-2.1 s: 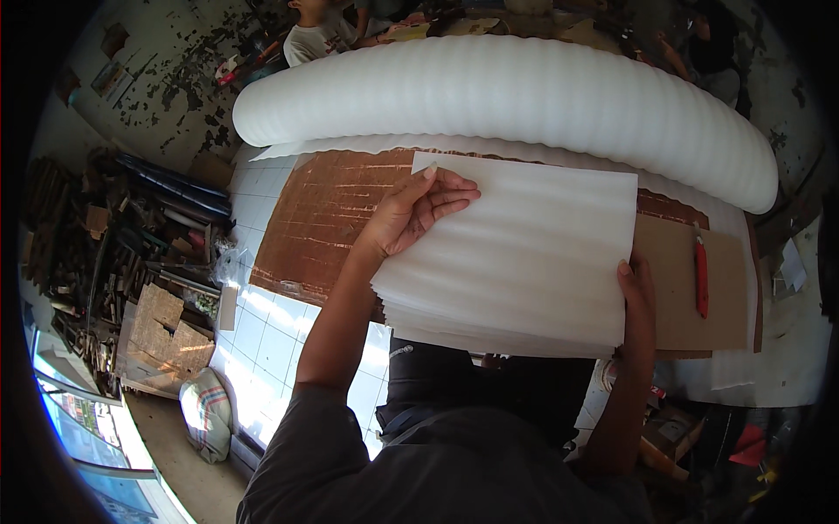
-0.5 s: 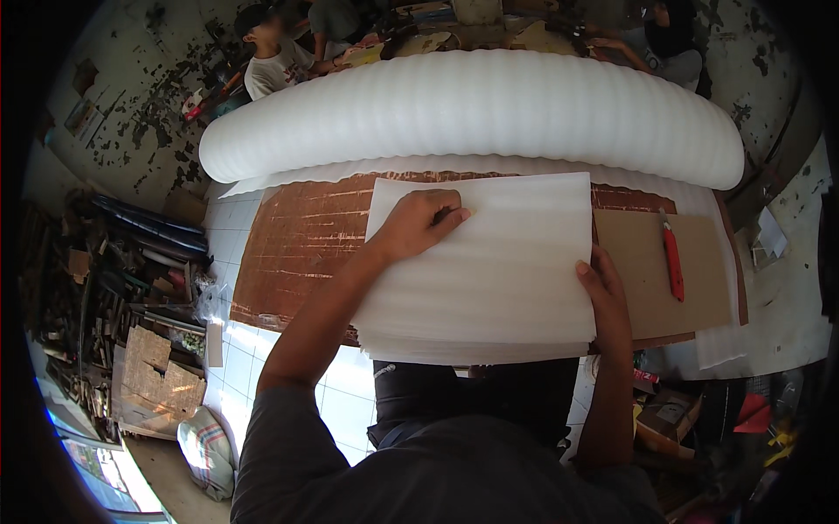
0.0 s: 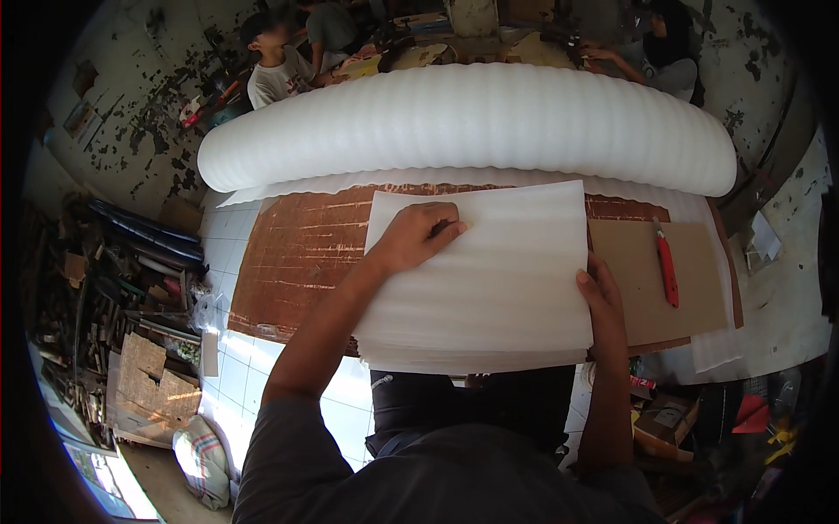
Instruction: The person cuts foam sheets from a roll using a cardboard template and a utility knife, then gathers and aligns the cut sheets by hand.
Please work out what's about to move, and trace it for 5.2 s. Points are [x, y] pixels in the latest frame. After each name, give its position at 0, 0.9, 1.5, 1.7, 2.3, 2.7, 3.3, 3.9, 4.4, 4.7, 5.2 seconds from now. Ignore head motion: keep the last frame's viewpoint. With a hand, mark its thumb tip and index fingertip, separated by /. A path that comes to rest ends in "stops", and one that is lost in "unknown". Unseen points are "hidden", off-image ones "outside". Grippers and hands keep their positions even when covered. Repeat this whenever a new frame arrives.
left hand: [460, 228]/[446, 231] [462, 232]/[451, 230] [463, 237]/[446, 233] [465, 236]/[447, 232] [460, 223]/[450, 226] [392, 164]/[444, 187] [355, 166]/[435, 148] [466, 226]/[457, 191] [459, 218]/[439, 191] [457, 222]/[438, 192] [458, 208]/[441, 210]
right hand: [579, 273]/[576, 253] [479, 265]/[482, 196] [477, 280]/[479, 220] [481, 276]/[483, 225] [501, 240]/[506, 227] [503, 233]/[508, 223] [503, 236]/[506, 224] [517, 220]/[521, 194] [516, 222]/[520, 190] [513, 225]/[514, 194] [509, 229]/[507, 207]

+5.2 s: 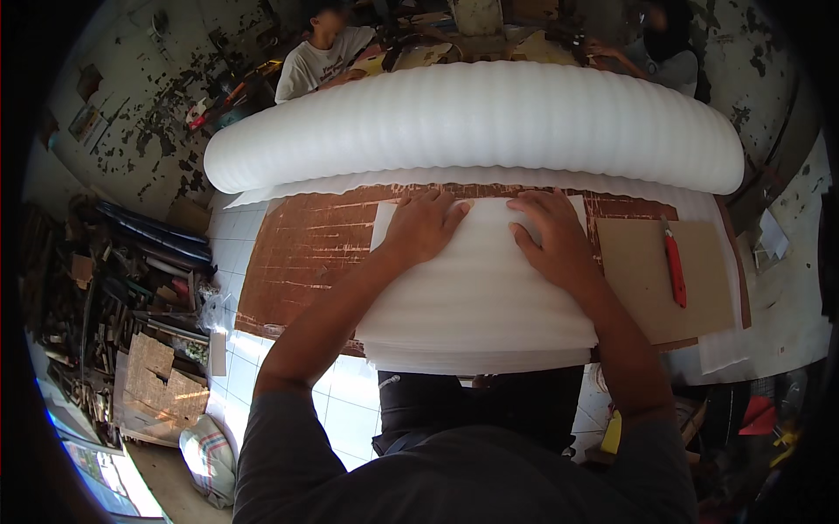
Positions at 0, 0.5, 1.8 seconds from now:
left hand: [466, 207]/[449, 209] [462, 206]/[445, 190] [480, 250]/[469, 165]
right hand: [517, 227]/[515, 206] [538, 210]/[543, 193] [532, 220]/[533, 190]

